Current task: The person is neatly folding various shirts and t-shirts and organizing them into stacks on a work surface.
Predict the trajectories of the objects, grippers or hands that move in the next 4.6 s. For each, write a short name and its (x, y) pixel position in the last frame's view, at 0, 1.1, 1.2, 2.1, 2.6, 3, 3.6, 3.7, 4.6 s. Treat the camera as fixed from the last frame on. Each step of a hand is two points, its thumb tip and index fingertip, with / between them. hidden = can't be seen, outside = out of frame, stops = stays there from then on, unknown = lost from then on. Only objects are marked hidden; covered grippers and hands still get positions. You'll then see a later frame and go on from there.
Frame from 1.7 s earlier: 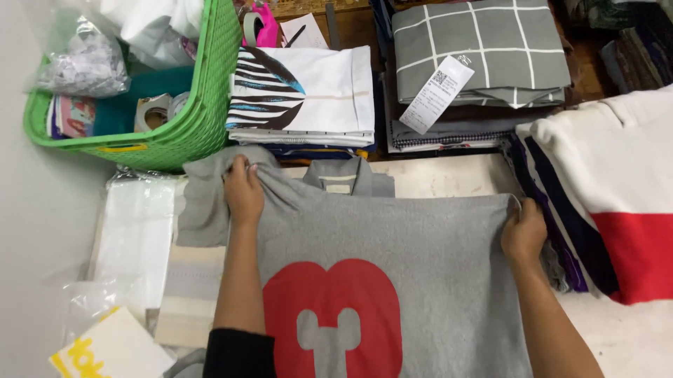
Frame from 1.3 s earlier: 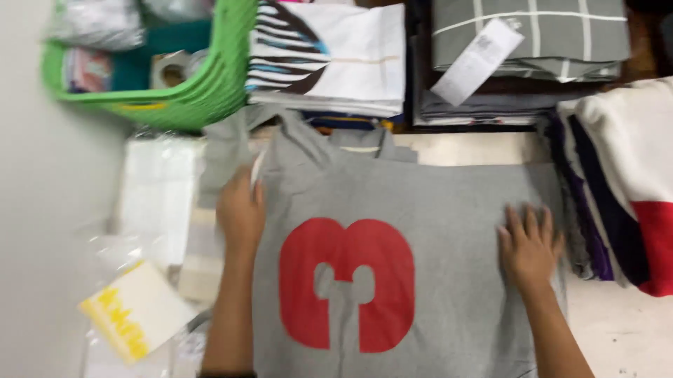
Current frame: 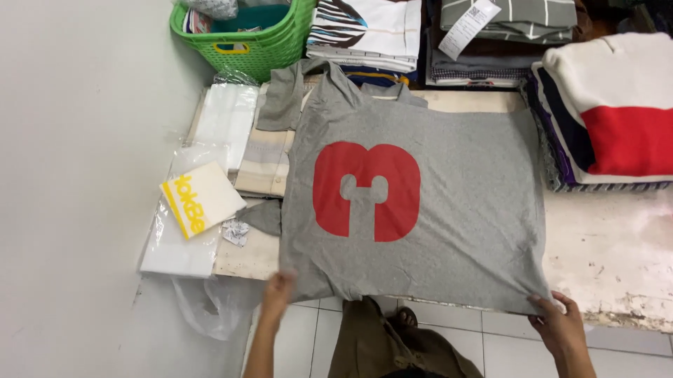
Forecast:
gray long-sleeve t-shirt with red print: (410, 200) (408, 216) (405, 219) (405, 187) (408, 184) (402, 168) (411, 174) (411, 179) (407, 179)
right hand: (538, 295)/(552, 294) (544, 322)/(535, 310) (542, 326)/(537, 306) (523, 215)/(535, 218) (522, 223)/(529, 227) (535, 213)/(540, 211) (539, 239)/(546, 246) (538, 243)/(542, 254) (535, 238)/(536, 244)

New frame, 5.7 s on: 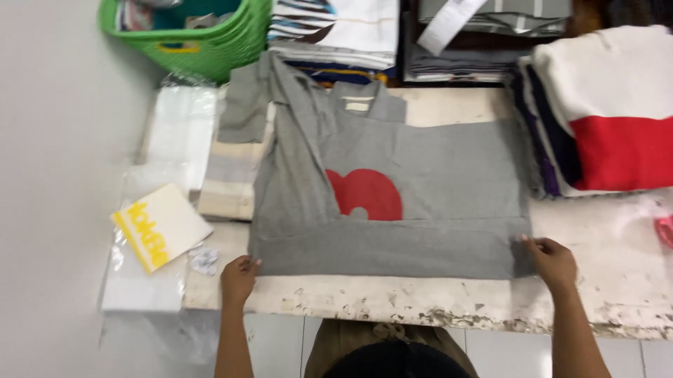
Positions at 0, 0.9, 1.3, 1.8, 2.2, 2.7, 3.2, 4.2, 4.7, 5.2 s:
gray long-sleeve t-shirt with red print: (389, 202) (381, 193) (362, 175) (348, 167) (389, 202) (394, 203) (391, 199) stops
left hand: (260, 260)/(254, 261) (269, 250)/(266, 237) (335, 215)/(329, 191) (340, 217)/(330, 196) (327, 219)/(323, 209) (266, 251)/(272, 253) (270, 251)/(271, 250) (338, 225)/(342, 202) (390, 261)/(383, 214) (400, 256)/(407, 218)
right hand: (524, 237)/(529, 249) (445, 213)/(452, 197) (283, 82)/(292, 65) (371, 89)/(359, 102) (497, 218)/(500, 210) (534, 213)/(524, 201) (522, 253)/(524, 228) (456, 243)/(471, 219) (456, 273)/(468, 250) (453, 236)/(461, 209)

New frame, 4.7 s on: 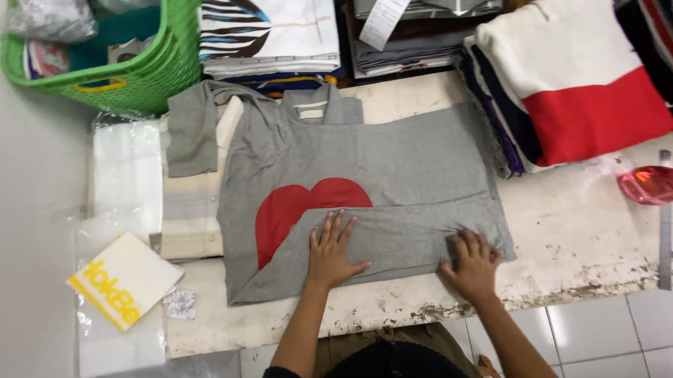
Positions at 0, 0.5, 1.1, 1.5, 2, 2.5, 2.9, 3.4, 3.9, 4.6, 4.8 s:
gray long-sleeve t-shirt with red print: (360, 202) (360, 202) (360, 202) (361, 205) (362, 202) (359, 201) (358, 197) (373, 220) (379, 218) (370, 227) (363, 223)
left hand: (371, 266)/(355, 219) (380, 259)/(380, 219) (297, 256)/(301, 235) (241, 309)/(238, 291) (235, 296)/(231, 291) (325, 245)/(322, 218) (243, 277)/(218, 282) (241, 313)/(231, 313) (230, 222)/(226, 221) (244, 128)/(235, 126) (222, 147)/(212, 139)
right hand: (439, 262)/(446, 237) (428, 229)/(432, 200) (407, 230)/(412, 201) (317, 226)/(308, 209) (323, 216)/(320, 204) (390, 232)/(399, 204) (482, 232)/(502, 236) (511, 255)/(527, 252) (469, 248)/(480, 227) (445, 141)/(441, 136) (468, 154)/(466, 152)

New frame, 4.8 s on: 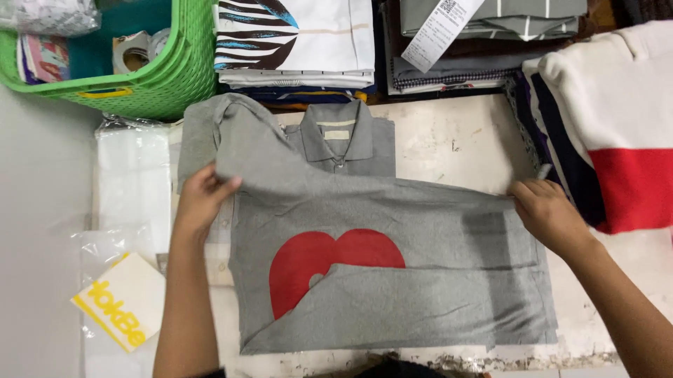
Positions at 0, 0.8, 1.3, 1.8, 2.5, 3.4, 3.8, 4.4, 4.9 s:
gray long-sleeve t-shirt with red print: (387, 262) (396, 284) (403, 290) (387, 302) (399, 294) (406, 305) (397, 294) (392, 293) (405, 288)
left hand: (240, 181)/(229, 166) (251, 318)/(249, 315) (257, 283)/(252, 263) (289, 295)/(277, 273) (277, 300)/(285, 290) (288, 266)/(285, 266) (287, 262)/(278, 258) (278, 259)/(271, 257) (259, 268)/(260, 258)
right hand: (515, 202)/(513, 199) (539, 300)/(529, 289) (499, 277)/(515, 249) (229, 224)/(219, 186) (485, 323)/(501, 343) (606, 344)/(612, 342) (552, 290)/(557, 270) (544, 275)/(540, 250) (358, 319)/(359, 309)

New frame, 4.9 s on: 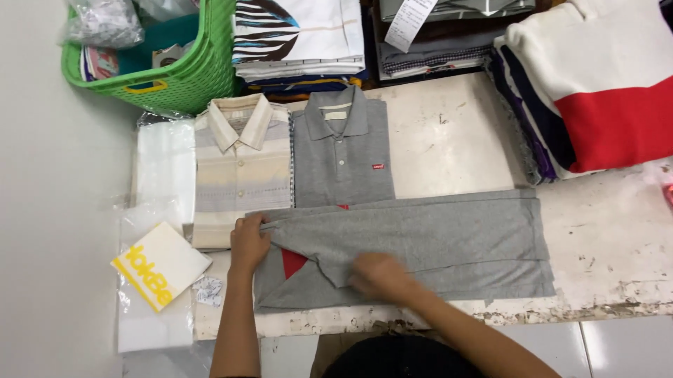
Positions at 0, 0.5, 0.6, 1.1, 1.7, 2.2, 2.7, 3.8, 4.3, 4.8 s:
gray long-sleeve t-shirt with red print: (400, 250) (404, 250) (397, 252) (392, 257) (385, 257) (393, 259) (394, 256) (395, 254) (498, 263) (430, 267)
left hand: (266, 233)/(268, 224) (270, 227)/(272, 213) (317, 230)/(314, 211) (350, 243)/(334, 213) (345, 276)/(377, 251) (325, 280)/(353, 258) (405, 239)/(406, 216) (364, 254)/(350, 229) (406, 272)/(389, 237) (331, 252)/(357, 243)
right hand: (356, 276)/(357, 268) (338, 288)/(335, 278) (358, 259)/(355, 247) (482, 233)/(491, 207) (529, 246)/(538, 251) (542, 245)/(537, 244) (406, 238)/(404, 213) (517, 245)/(517, 243) (650, 248)/(646, 244) (426, 288)/(446, 241)

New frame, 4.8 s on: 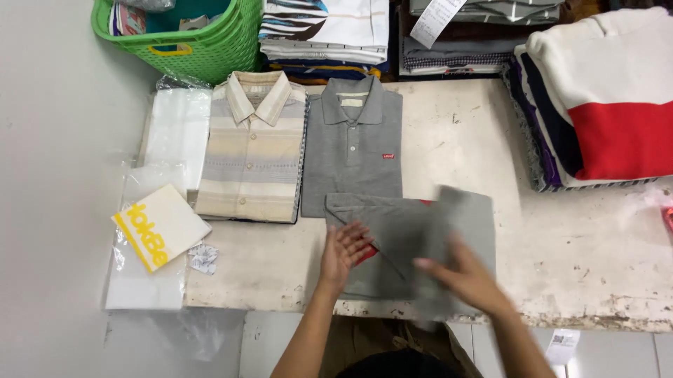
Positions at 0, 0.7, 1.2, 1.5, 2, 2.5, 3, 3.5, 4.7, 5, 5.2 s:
gray long-sleeve t-shirt with red print: (431, 250) (390, 247) (391, 244) (391, 244) (391, 244) (391, 245) (395, 223) (378, 220) (347, 144) (347, 144) (355, 159)
left hand: (335, 226)/(361, 224) (339, 242)/(329, 216) (331, 240)/(331, 203) (374, 232)/(382, 205) (384, 281)/(384, 235) (348, 286)/(354, 281) (324, 169)/(356, 171) (349, 236)/(341, 227) (305, 164)/(298, 145) (304, 180)/(303, 157) (317, 197)/(308, 180)
right hand: (426, 265)/(449, 227) (458, 266)/(473, 247) (412, 231)/(424, 211) (375, 224)/(381, 203) (386, 244)/(400, 215) (442, 253)/(459, 240) (395, 317)/(378, 302) (415, 242)/(433, 239) (389, 175)/(400, 164) (386, 194)/(394, 191) (403, 202)/(407, 203)

